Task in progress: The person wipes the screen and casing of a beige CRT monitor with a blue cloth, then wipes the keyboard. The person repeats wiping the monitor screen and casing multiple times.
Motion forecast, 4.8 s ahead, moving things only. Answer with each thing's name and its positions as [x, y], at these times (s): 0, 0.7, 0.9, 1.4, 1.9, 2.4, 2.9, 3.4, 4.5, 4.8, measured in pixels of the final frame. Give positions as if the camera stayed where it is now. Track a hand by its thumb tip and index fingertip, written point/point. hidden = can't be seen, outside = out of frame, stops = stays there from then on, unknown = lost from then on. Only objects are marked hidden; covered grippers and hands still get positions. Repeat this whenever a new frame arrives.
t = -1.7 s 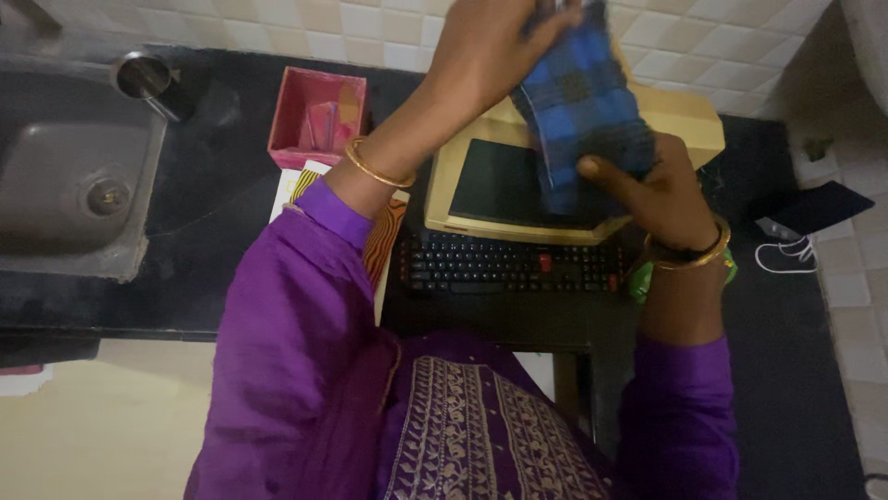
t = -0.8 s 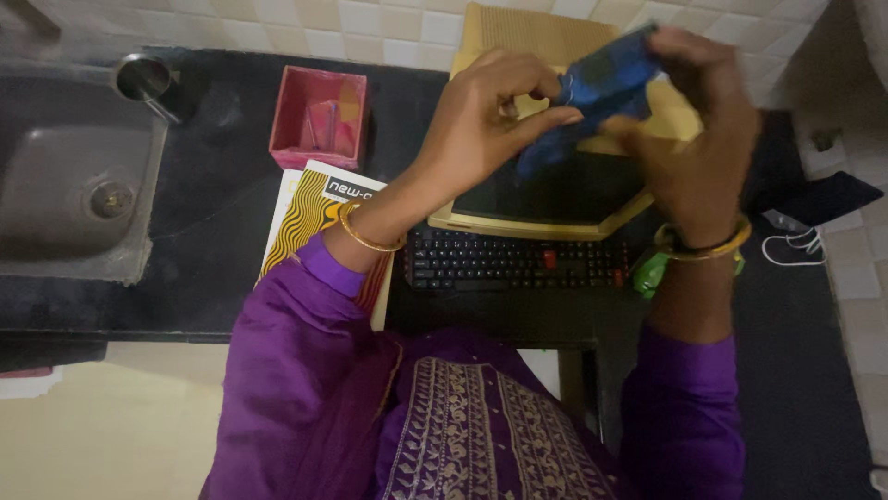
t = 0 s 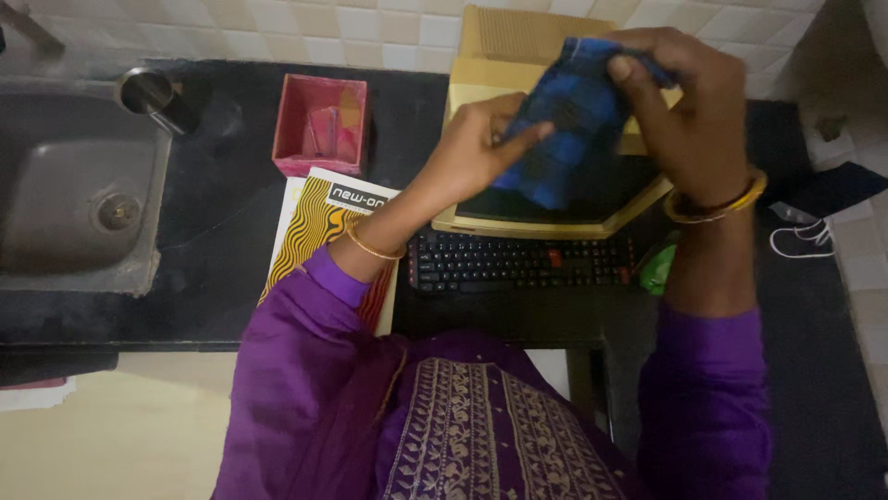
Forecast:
blue checkered cloth: [572, 118] [626, 78] [654, 99] [515, 87] [622, 109] [516, 105] [575, 111] [608, 106] [665, 194] [624, 132]
left hand: [541, 134]/[539, 122] [473, 93]/[477, 39] [455, 118]/[458, 68] [437, 130]/[432, 72] [426, 126]/[442, 90] [449, 122]/[421, 70] [445, 117]/[425, 70] [435, 114]/[413, 57] [435, 105]/[439, 59] [436, 105]/[445, 65]
right hand: [605, 71]/[601, 62] [660, 99]/[642, 72] [653, 126]/[639, 79] [482, 142]/[487, 93] [572, 138]/[598, 100] [506, 143]/[502, 114] [554, 136]/[550, 106] [592, 131]/[585, 104] [644, 199]/[689, 186] [526, 177]/[601, 136]

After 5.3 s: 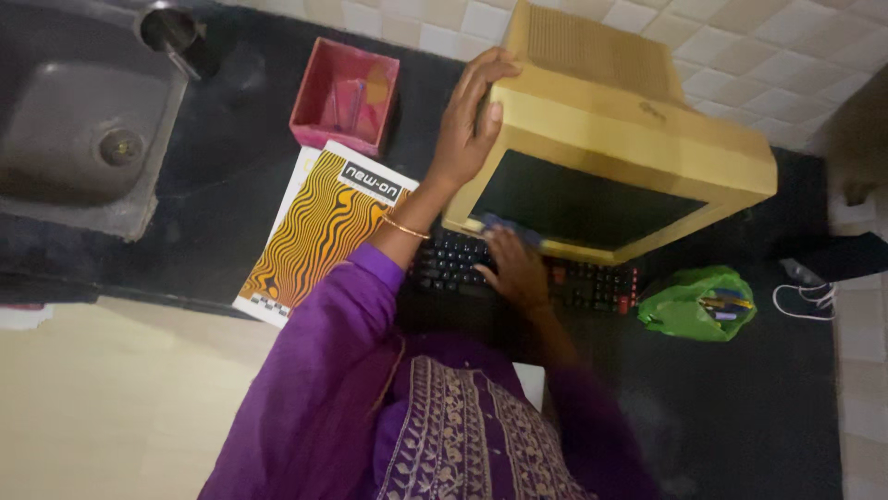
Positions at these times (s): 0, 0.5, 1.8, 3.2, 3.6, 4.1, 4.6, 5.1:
blue checkered cloth: [511, 229] [646, 206] [510, 185] [526, 91] [726, 151] [601, 115] [478, 150] [469, 204]
left hand: [502, 101]/[512, 71] [496, 101]/[511, 70] [497, 105]/[513, 72] [461, 96]/[505, 61] [470, 97]/[512, 72] [472, 110]/[496, 70] [403, 233]/[390, 199] [356, 236]/[334, 203]
right hand: [480, 265]/[497, 230] [546, 213]/[595, 187] [454, 229]/[498, 189] [485, 138]/[498, 95] [708, 168]/[706, 144] [577, 149]/[577, 121] [456, 199]/[456, 162] [467, 245]/[461, 210]

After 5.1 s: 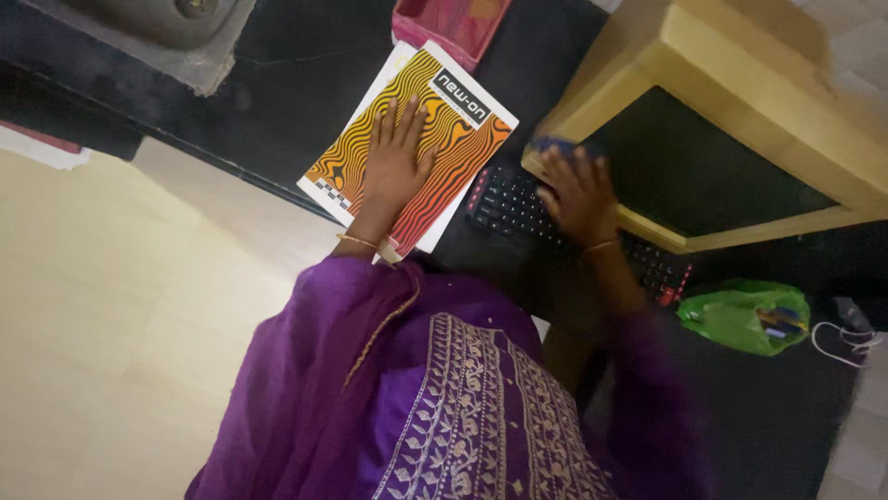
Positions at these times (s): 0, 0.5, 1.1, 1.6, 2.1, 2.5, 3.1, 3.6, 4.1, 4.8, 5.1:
blue checkered cloth: [558, 149] [578, 115] [645, 225] [584, 182] [663, 220] [592, 162] [768, 179] [660, 213] [646, 132] [869, 196] [705, 236]
left hand: [434, 149]/[422, 107] [435, 150]/[424, 108] [441, 147]/[429, 108] [442, 144]/[433, 104] [450, 145]/[440, 105] [450, 146]/[440, 105] [454, 144]/[444, 104] stops
right hand: [541, 192]/[548, 153] [535, 166]/[560, 121] [600, 247]/[624, 220] [560, 211]/[570, 181] [624, 238]/[639, 211] [547, 186]/[575, 148] [678, 177]/[746, 165] [588, 213]/[644, 199] [596, 159]/[642, 123] [785, 197]/[882, 206] [680, 222]/[722, 237]

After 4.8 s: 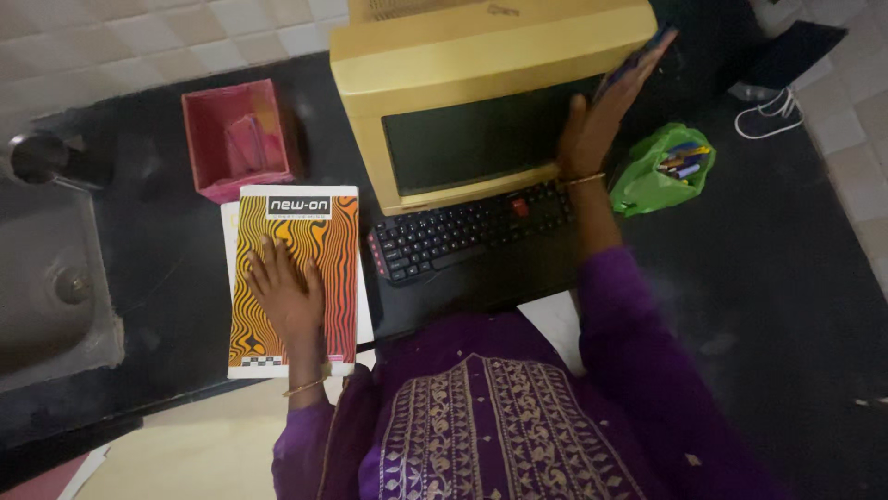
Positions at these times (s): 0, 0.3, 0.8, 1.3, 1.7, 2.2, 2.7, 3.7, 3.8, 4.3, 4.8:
blue checkered cloth: [633, 64] [571, 164] [533, 192] [406, 223] [437, 214] [519, 193] [398, 199] [374, 208] [367, 192] [372, 61] [594, 33]
right hand: [578, 110]/[650, 62] [543, 169]/[584, 153] [532, 187]/[545, 176] [410, 221]/[405, 211] [447, 217]/[435, 207] [508, 215]/[528, 182] [393, 245]/[386, 206] [390, 255]/[371, 214] [391, 241]/[370, 198] [370, 109]/[383, 54] [588, 72]/[602, 33]

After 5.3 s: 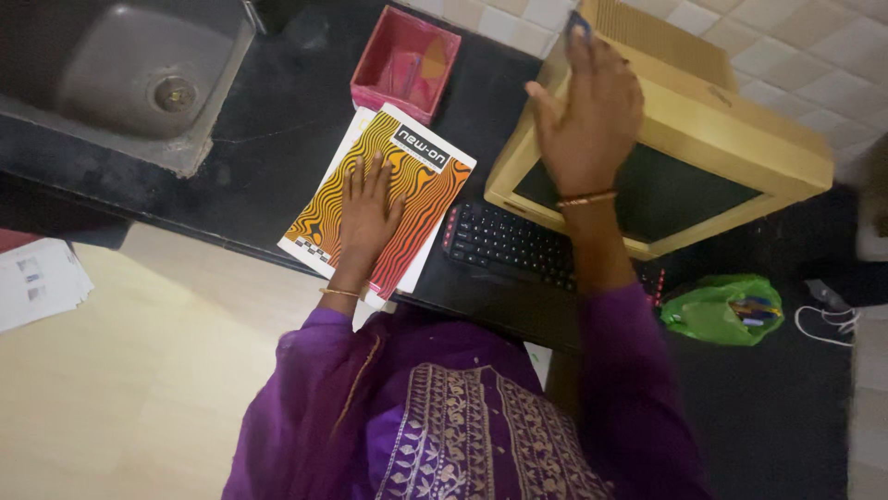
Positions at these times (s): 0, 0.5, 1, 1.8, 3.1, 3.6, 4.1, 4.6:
blue checkered cloth: [577, 28] [739, 99] [655, 50] [842, 132] [809, 122] [727, 95] [761, 77] [739, 54]
left hand: [402, 197]/[386, 162] [401, 196]/[385, 162] [405, 195]/[388, 163] [398, 197]/[369, 168] [499, 156]/[483, 105] [623, 70]/[631, 45] [618, 58]/[636, 37] [613, 53]/[616, 4]
right hand: [535, 85]/[586, 32] [747, 131]/[747, 103] [635, 89]/[664, 56] [844, 160]/[841, 138] [783, 149]/[818, 122] [726, 133]/[738, 108] [758, 119]/[765, 85] [752, 81]/[745, 65]

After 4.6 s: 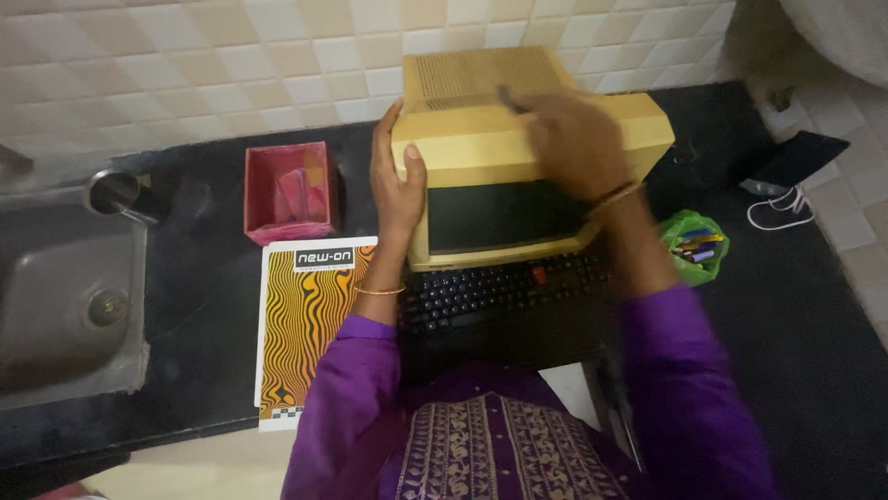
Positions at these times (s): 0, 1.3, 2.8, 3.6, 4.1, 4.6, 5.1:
blue checkered cloth: [511, 100] [517, 85] [533, 85] [608, 120] [472, 154] [413, 162] [404, 125]
left hand: [413, 145]/[396, 105] [417, 146]/[394, 106] [417, 141]/[395, 101] [422, 151]/[404, 111] [452, 169]/[448, 126] [409, 180]/[407, 160] [401, 236]/[416, 230]
right hand: [530, 117]/[522, 104] [511, 95]/[514, 81] [542, 96]/[548, 86] [606, 157]/[608, 114] [474, 165]/[486, 104] [551, 111]/[562, 72] [563, 112]/[559, 90]

